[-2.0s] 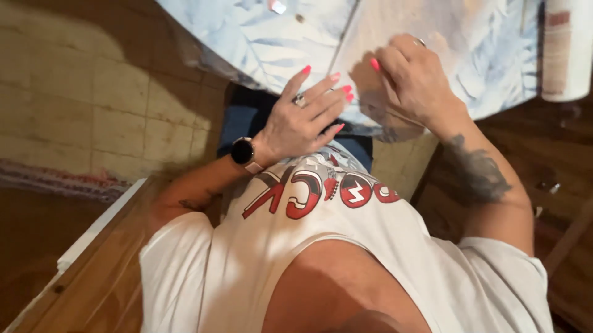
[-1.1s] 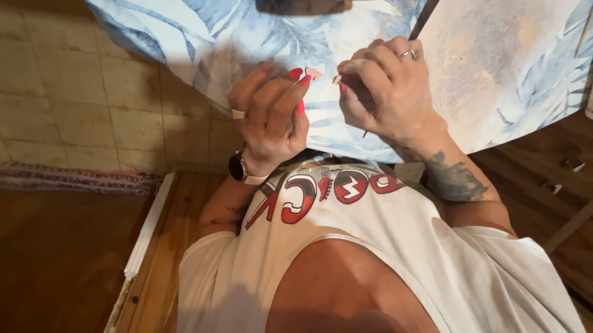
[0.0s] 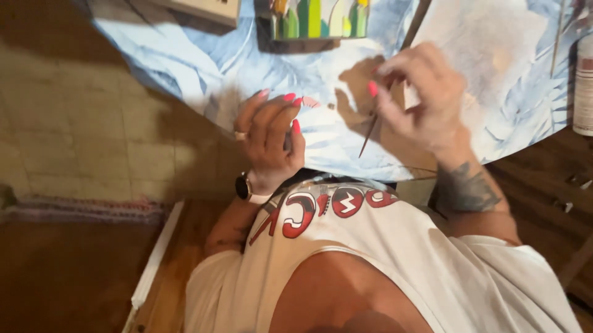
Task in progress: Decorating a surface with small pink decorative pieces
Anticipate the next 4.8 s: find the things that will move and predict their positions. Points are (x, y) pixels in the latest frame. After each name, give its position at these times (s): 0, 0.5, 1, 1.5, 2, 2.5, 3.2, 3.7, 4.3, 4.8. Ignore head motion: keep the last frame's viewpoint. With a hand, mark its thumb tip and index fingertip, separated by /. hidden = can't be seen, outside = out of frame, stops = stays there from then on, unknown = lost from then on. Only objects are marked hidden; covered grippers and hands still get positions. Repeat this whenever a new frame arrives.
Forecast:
left hand: (294, 121)/(297, 106) (290, 118)/(294, 102) (306, 141)/(310, 119) (502, 224)/(470, 190) (495, 246)/(463, 218) (443, 199)/(430, 188) (402, 197)/(416, 158) (401, 202)/(416, 164) (397, 199)/(418, 163) (393, 196)/(422, 165)
right hand: (377, 81)/(380, 73) outside outside (470, 185)/(495, 181) (495, 235)/(469, 212) (445, 167)/(444, 169) (397, 78)/(408, 77) (395, 75)/(402, 71) (400, 82)/(412, 79) (433, 128)/(442, 126)

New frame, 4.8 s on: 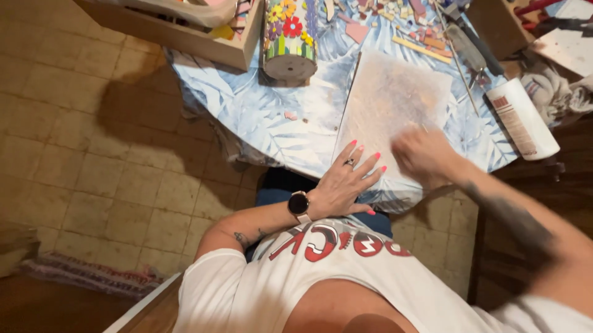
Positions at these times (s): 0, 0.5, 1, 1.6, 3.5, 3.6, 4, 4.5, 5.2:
small pale pink mosaic tile piece: hidden hidden (382, 148) (386, 147) hidden hidden hidden (389, 165) (386, 165)
left hand: (371, 212)/(384, 170) (375, 216)/(385, 169) (375, 152)/(384, 134) (383, 150)/(384, 143) (374, 210)/(383, 172) (373, 211)/(382, 172) (375, 207)/(380, 165) (386, 179)/(388, 162) (382, 173)/(387, 164)
right hand: (396, 153)/(403, 152) (438, 195)/(438, 178) (386, 149)/(385, 161) (393, 141)/(386, 157) (368, 129)/(376, 136) unknown

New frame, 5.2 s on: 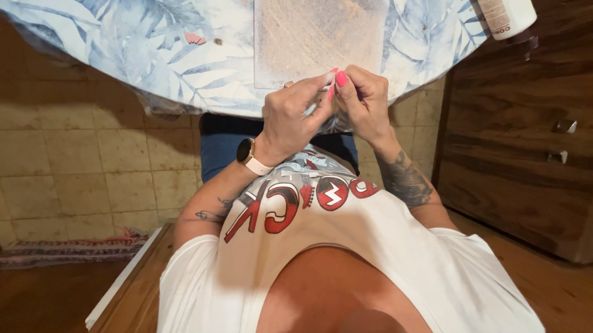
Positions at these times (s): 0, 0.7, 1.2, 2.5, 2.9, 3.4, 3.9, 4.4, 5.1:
small pale pink mosaic tile piece: (334, 80) hidden hidden (310, 30) (315, 18) (316, 39) (316, 57) (317, 74) hidden
left hand: (330, 92)/(334, 78) (319, 99)/(320, 89) (293, 114)/(278, 95) (300, 37)/(303, 30) (311, 24)/(318, 3) (298, 117)/(297, 79) (296, 129)/(295, 86) (308, 92)/(307, 57) (296, 96)/(304, 70)
right hand: (340, 73)/(337, 97) (330, 78)/(336, 96) (296, 67)/(307, 70) (314, 40)/(308, 58) (326, 6)/(317, 36) (325, 72)/(334, 73) (290, 39)/(305, 44) (321, 65)/(328, 83) (316, 69)/(329, 80)

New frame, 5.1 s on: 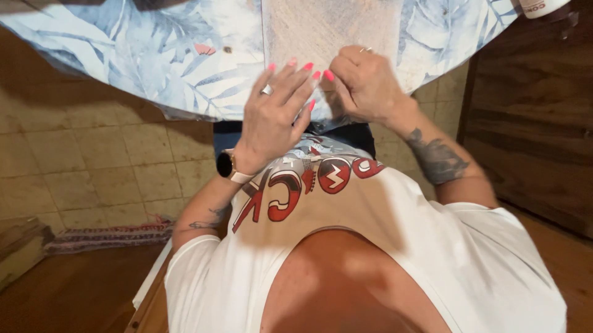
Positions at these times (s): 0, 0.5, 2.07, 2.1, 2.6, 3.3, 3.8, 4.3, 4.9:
left hand: (309, 101)/(316, 75) (319, 128)/(310, 83) (326, 93)/(329, 81) (326, 93)/(328, 81) (319, 112)/(311, 91) (316, 128)/(309, 90) (314, 95)/(317, 79) (314, 95)/(314, 89) (312, 124)/(309, 90)
right hand: (329, 72)/(342, 81) (309, 45)/(319, 44) (338, 84)/(339, 99) (339, 84)/(340, 99) (347, 81)/(356, 89) (356, 70)/(368, 73) (322, 85)/(334, 90) (325, 86)/(326, 98) outside

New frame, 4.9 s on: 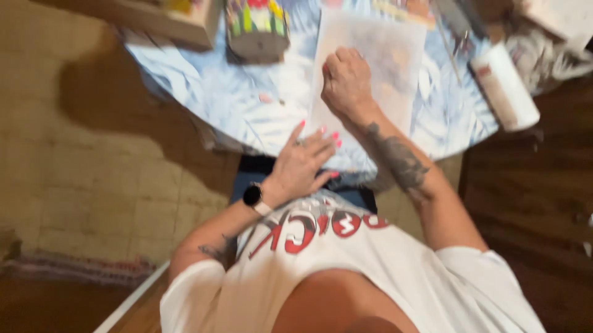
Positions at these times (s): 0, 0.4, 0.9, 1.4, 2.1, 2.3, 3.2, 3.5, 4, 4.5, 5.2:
small pale pink mosaic tile piece: hidden hidden hidden (344, 105) (346, 117) (347, 117) hidden hidden hidden hidden (357, 138)
left hand: (333, 173)/(336, 146) (332, 173)/(336, 146) (327, 174)/(334, 145) (338, 126)/(338, 112) (340, 122)/(341, 112) (342, 125)/(343, 114) (331, 178)/(332, 143) (332, 181)/(331, 143) (328, 181)/(332, 145) (345, 164)/(340, 135) (350, 146)/(356, 135)
right hand: (325, 72)/(330, 78) (364, 143)/(369, 139) (339, 117)/(342, 112) (352, 110)/(353, 117) (351, 114)/(345, 124) (352, 115)/(348, 126) unknown

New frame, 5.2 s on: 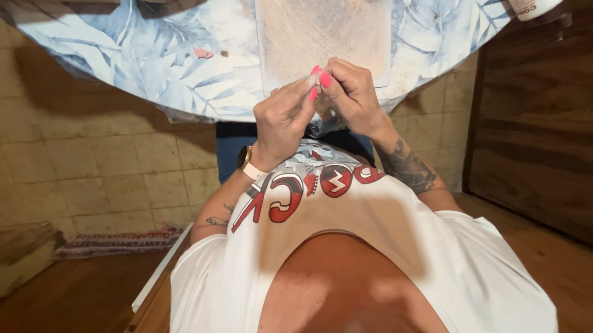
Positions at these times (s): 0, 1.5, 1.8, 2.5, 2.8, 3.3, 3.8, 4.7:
small pale pink mosaic tile piece: (318, 80) hidden hidden hidden hidden (267, 58) (269, 63) (273, 65)
left hand: (312, 91)/(316, 76) (307, 92)/(300, 71) (309, 101)/(299, 76) (314, 110)/(302, 74) (310, 76)/(298, 42) (255, 56)/(272, 32) (267, 70)/(273, 41) (274, 74)/(275, 50)
right hand: (323, 77)/(324, 94) (302, 57)/(311, 63) (280, 9)/(294, 16) (367, 74)/(364, 68) (314, 40)/(322, 51) (272, 59)/(269, 74) (278, 55)/(271, 71) (282, 63)/(272, 82)

